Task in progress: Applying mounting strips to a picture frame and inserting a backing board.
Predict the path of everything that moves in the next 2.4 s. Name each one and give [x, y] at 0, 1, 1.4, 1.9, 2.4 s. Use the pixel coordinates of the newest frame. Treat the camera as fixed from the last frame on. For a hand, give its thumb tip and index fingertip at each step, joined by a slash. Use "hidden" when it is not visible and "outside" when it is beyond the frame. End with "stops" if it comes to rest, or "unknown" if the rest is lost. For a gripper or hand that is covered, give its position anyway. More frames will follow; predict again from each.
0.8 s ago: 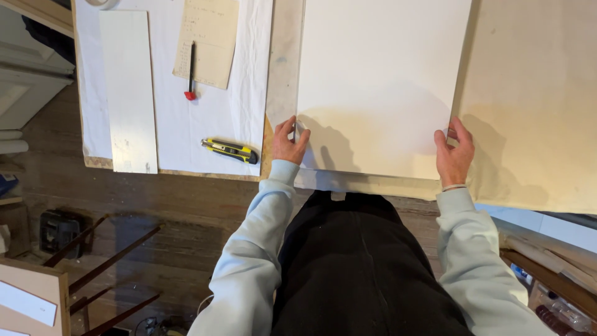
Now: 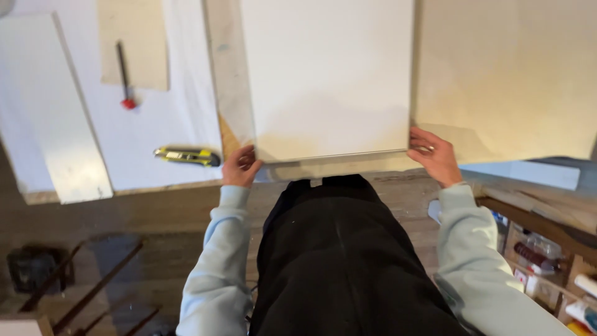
white backing board: [329, 61] [333, 68] [334, 56] [329, 48] [329, 48]
left hand: [261, 161]/[252, 146] [262, 165]/[254, 151] [266, 166]/[257, 151] [276, 33]/outside outside
right hand: [409, 152]/[412, 129] [406, 148]/[411, 133] [405, 154]/[412, 137] [375, 143]/[385, 98] [370, 143]/[380, 102]

